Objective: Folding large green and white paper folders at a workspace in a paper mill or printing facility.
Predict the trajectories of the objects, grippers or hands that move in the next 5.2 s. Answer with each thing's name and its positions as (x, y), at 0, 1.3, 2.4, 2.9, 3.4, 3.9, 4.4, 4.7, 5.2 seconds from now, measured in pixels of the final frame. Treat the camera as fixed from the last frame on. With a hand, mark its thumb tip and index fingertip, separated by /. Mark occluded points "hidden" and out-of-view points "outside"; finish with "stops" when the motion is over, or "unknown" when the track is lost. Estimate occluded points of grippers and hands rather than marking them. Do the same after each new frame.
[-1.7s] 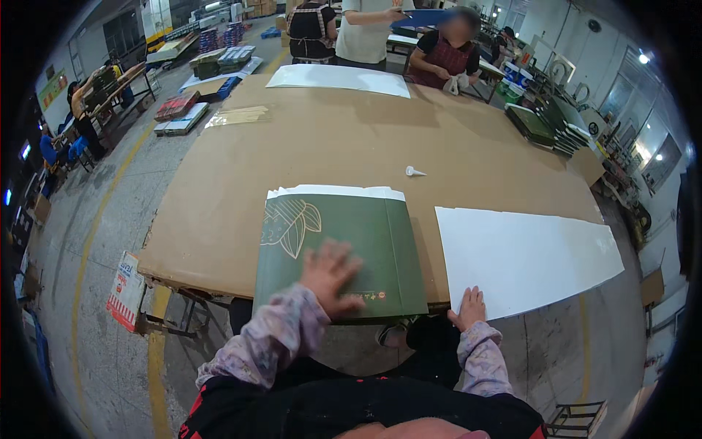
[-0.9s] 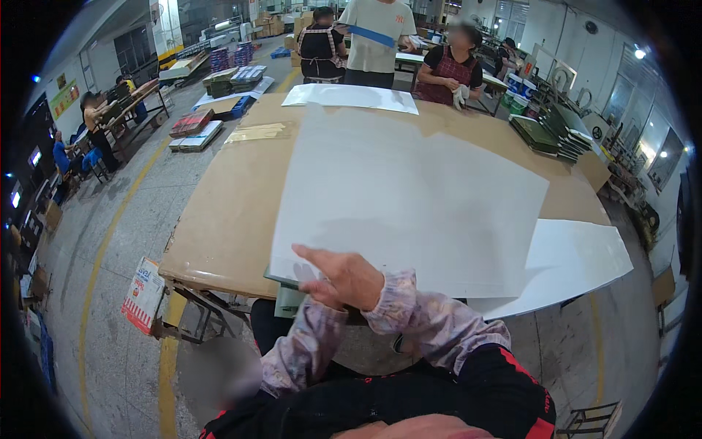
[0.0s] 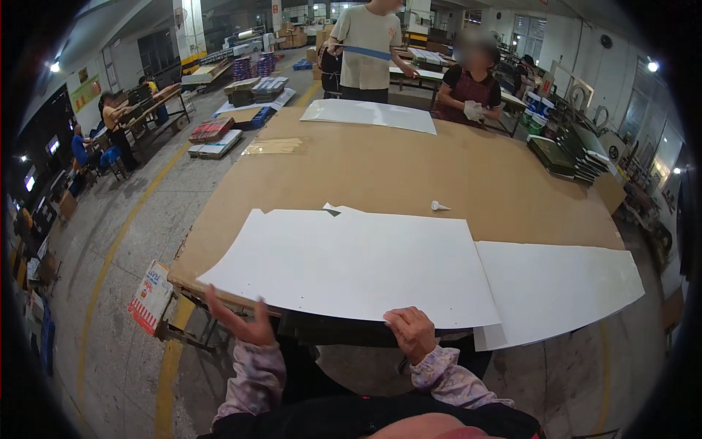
left hand: (258, 301)/(230, 288) (320, 396)/(327, 391) (297, 417)/(300, 405) (303, 404)/(308, 395) (307, 402)/(309, 398) (307, 399)/(312, 390) (353, 332)/(356, 315) (361, 312)/(353, 309) (359, 316)/(349, 309)
right hand: (387, 325)/(387, 317) (368, 312)/(381, 311) stops

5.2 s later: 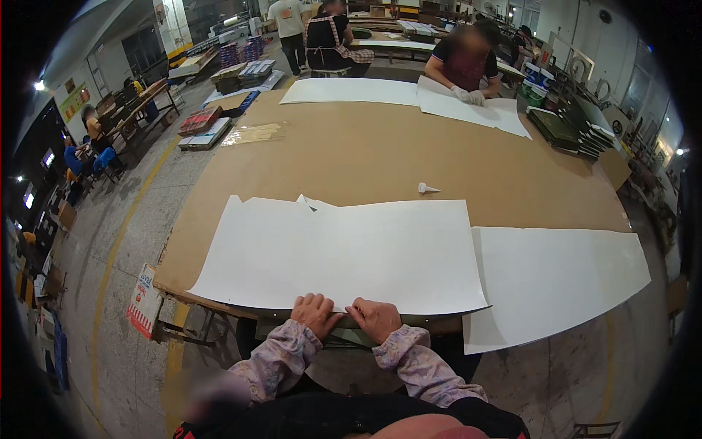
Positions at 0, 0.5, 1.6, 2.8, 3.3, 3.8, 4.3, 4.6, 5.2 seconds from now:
green and white paper folder sheet: (344, 257) (350, 258) (350, 258) (351, 260) (361, 259) stops
left hand: (339, 316)/(329, 308) (275, 295)/(254, 274) unknown
right hand: (350, 309)/(359, 311) (349, 309)/(359, 310) (354, 311)/(357, 302) (408, 312)/(419, 284) (385, 316)/(393, 286) (324, 338)/(320, 309) stops

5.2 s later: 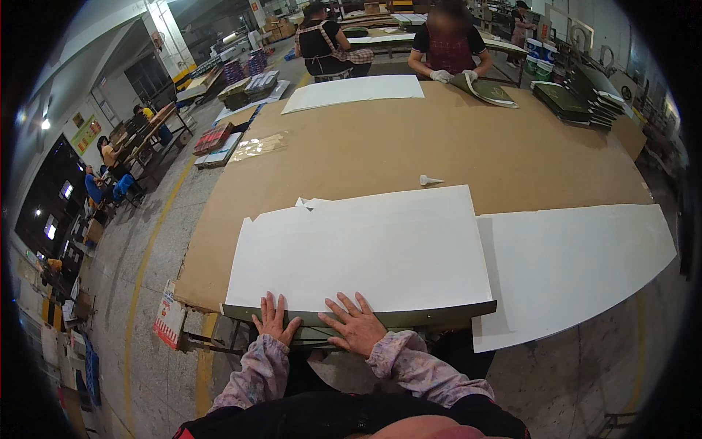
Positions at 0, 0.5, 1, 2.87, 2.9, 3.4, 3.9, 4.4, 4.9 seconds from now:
green and white paper folder sheet: (360, 259) (358, 263) (331, 282) (343, 273) (338, 272) (331, 281) (325, 285) (327, 287) (305, 294)
left hand: (299, 322)/(281, 298) (270, 316)/(244, 302) (252, 307)/(246, 299) (302, 314)/(281, 289) (307, 321)/(283, 293) (346, 339)/(335, 306) (398, 364)/(390, 319) (399, 355)/(407, 320) (372, 351)/(373, 347)
right hand: (329, 341)/(321, 315) (331, 345)/(323, 320) (335, 337)/(324, 312) (339, 311)/(337, 301) (332, 314)/(330, 304) (372, 309)/(368, 305) (451, 315)/(449, 306) (422, 313)/(427, 290) (394, 321)/(383, 289)

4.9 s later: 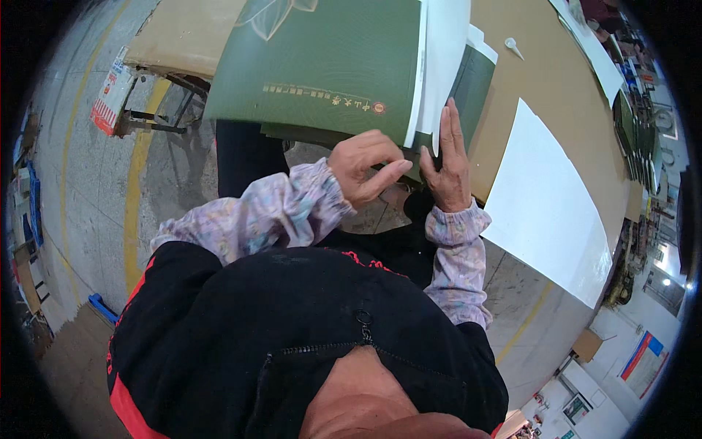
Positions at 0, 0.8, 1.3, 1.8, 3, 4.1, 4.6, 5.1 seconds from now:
green and white paper folder sheet: (340, 60) (317, 68) (318, 74) (314, 82) (310, 87) (313, 85) (306, 87) (293, 65)
left hand: (403, 172)/(402, 165) (383, 126)/(382, 136) (379, 127)/(380, 139) (387, 135)/(384, 149) (386, 142)/(382, 169) (389, 145)/(384, 174) (382, 149)/(376, 177) (389, 97)/(384, 56)
right hand: (429, 146)/(448, 106) (408, 151)/(415, 109) (401, 154)/(417, 111) (399, 148)/(409, 109) (393, 149)/(396, 115) (411, 77)/(409, 48) (404, 79)/(400, 51) (400, 80)/(398, 51)

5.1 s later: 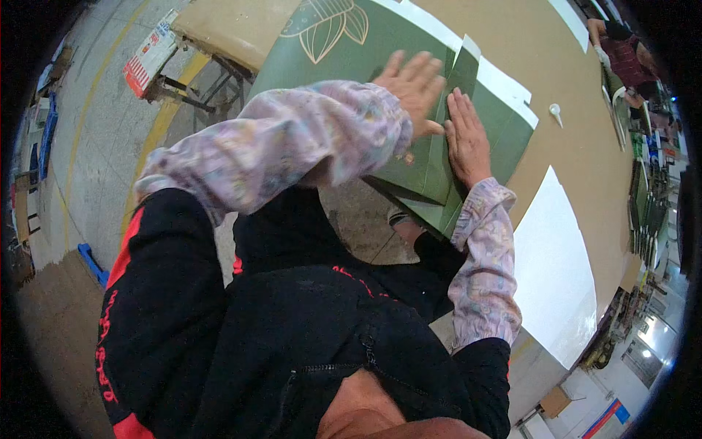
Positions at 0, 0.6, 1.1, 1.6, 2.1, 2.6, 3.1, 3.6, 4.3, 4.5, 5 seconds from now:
green and white paper folder sheet: (362, 82) (366, 91) (370, 94) (376, 92) (375, 94) (373, 88) (373, 99) (380, 95) (418, 129) (422, 139) (416, 143)
stack of green folded folders: (505, 137) (505, 137) (505, 137) (505, 137) (505, 137) (505, 137) (505, 137) (529, 160) (465, 170) stops
right hand: (450, 123)/(453, 97) (491, 136)/(494, 110) (464, 98)/(477, 75) (459, 96)/(472, 74) (457, 85)/(471, 65) (455, 85)/(467, 65) (456, 51)/(479, 42) (479, 164)/(518, 163) (476, 193)/(492, 180) (481, 194)/(493, 179) (488, 200)/(483, 186)

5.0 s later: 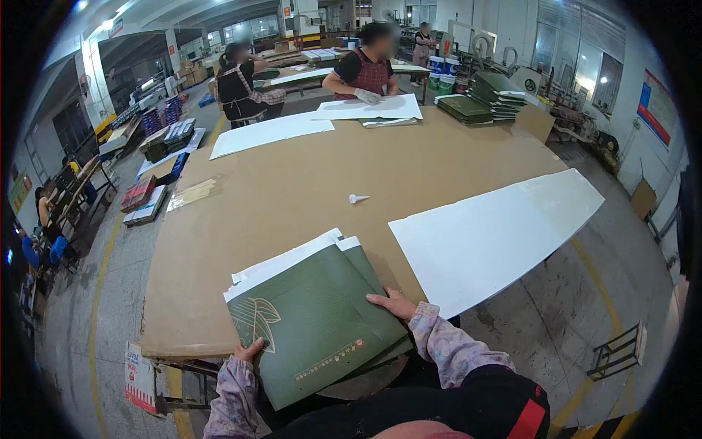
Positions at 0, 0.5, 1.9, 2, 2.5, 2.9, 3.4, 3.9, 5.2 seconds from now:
green and white paper folder sheet: (313, 320) (279, 249) (302, 308) (302, 304) (307, 294) (324, 341) (317, 287) (303, 278) (295, 289)
stack of green folded folders: (318, 316) (273, 228) (297, 255) (298, 258) (300, 258) (309, 294) (310, 244) (292, 251) (296, 291)
left hand: (260, 341)/(253, 332) (210, 304)/(201, 282) (227, 301)/(222, 287) (237, 306)/(230, 292) (265, 310)/(248, 301) (271, 316)/(253, 303) (269, 309)/(245, 300) (266, 310)/(243, 309) (363, 315)/(347, 286)
right hand: (369, 298)/(369, 291) (364, 255)/(368, 217) (358, 278)/(362, 249) (358, 280)/(363, 253) (357, 280)/(363, 267) (367, 264)/(373, 251) (378, 272)/(381, 262) (362, 274)/(367, 265) (355, 295)/(363, 281)

